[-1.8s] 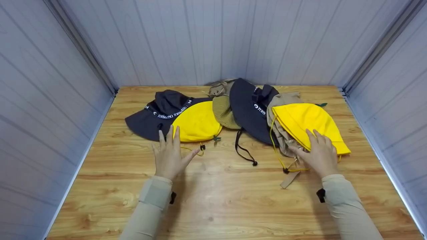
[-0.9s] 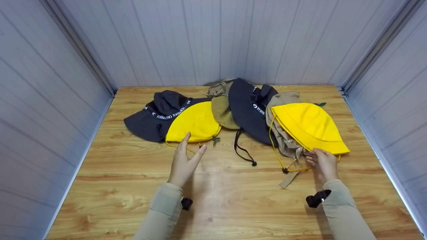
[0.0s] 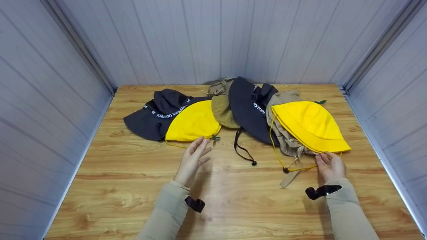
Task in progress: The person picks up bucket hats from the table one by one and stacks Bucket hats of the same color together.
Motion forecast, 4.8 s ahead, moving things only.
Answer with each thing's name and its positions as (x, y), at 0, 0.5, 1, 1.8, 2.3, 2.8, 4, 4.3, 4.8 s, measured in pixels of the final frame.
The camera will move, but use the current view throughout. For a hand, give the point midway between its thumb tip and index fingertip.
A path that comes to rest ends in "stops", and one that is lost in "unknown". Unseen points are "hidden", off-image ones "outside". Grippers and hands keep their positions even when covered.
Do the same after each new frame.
yellow bucket hat with green sprout: (311, 125) (311, 124) (315, 121) (317, 120) (307, 122) (306, 120) (275, 125) (268, 128) (258, 132)
left hand: (202, 138) (202, 139) (207, 140) (218, 140) (222, 141) (222, 141) (221, 143) (220, 141) (217, 135)
right hand: (325, 150) (323, 146) (323, 132) (318, 127) (315, 129) (309, 131) (283, 140) (278, 143) (268, 149)

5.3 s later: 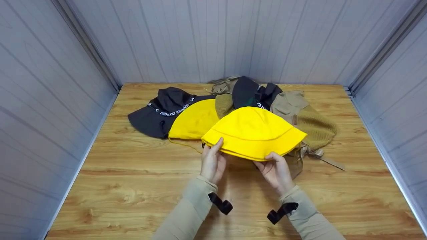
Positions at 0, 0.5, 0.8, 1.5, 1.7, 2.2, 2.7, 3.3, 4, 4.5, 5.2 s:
yellow bucket hat with green sprout: (254, 133) (249, 133) (245, 134) (235, 136) (236, 138) (241, 140) (245, 144) (239, 157) (224, 166) (211, 174) (192, 183)
left hand: (217, 133) (220, 135) (217, 137) (216, 139) (216, 139) (219, 140) (219, 142) (210, 152) (189, 162) (174, 168) (156, 176)
right hand: (263, 150) (256, 152) (256, 153) (273, 147) (273, 143) (273, 142) (276, 144) (267, 154) (255, 161) (242, 169) (225, 181)

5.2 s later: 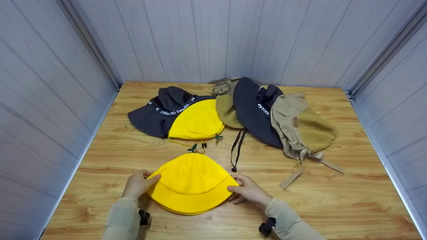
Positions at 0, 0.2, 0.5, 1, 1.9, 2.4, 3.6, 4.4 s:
yellow bucket hat with green sprout: (191, 183) (189, 184) (185, 186) (185, 186) (185, 185) (185, 185) (181, 180) (181, 180)
left hand: (155, 175) (152, 176) (147, 179) (147, 179) (150, 178) (157, 175) (190, 148) (205, 150)
right hand: (224, 182) (222, 183) (219, 184) (220, 183) (224, 184) (238, 168) (294, 151) (299, 138)

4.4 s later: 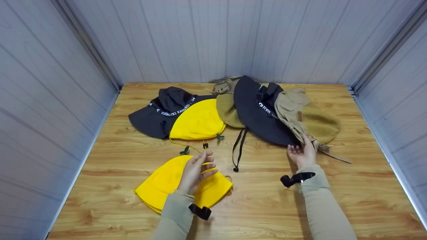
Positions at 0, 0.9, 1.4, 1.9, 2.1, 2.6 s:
khaki bucket hat with knit crown: (308, 120) (303, 125) (299, 127) (273, 126) (266, 129) (257, 135)
left hand: (206, 151) (223, 150) (232, 148) (228, 139) (227, 134) (223, 132)
right hand: (301, 136) (297, 138) (295, 137) (280, 140) (276, 145) (271, 149)

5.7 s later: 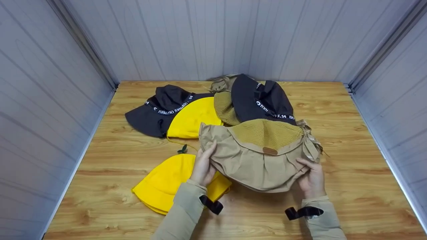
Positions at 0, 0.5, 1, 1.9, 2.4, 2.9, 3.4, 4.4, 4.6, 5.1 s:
khaki bucket hat with knit crown: (262, 153) (266, 158) (271, 166) (289, 186) (290, 187) (290, 189) (291, 189) (288, 186) stops
left hand: (214, 136) (210, 134) (213, 137) (234, 162) (233, 165) (233, 168) (240, 168) (246, 182) stops

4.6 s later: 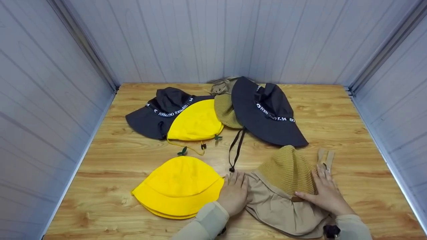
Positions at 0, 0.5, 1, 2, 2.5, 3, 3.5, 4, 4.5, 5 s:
yellow bucket hat with green sprout: (195, 121) (195, 121) (195, 121) (195, 121) (196, 122) (200, 125) (204, 128) (207, 130) (210, 131) (211, 130)
left hand: (246, 185) (247, 185) (240, 166) (186, 133) (189, 136) (196, 138) (207, 141) (212, 143) (217, 146) (207, 146)

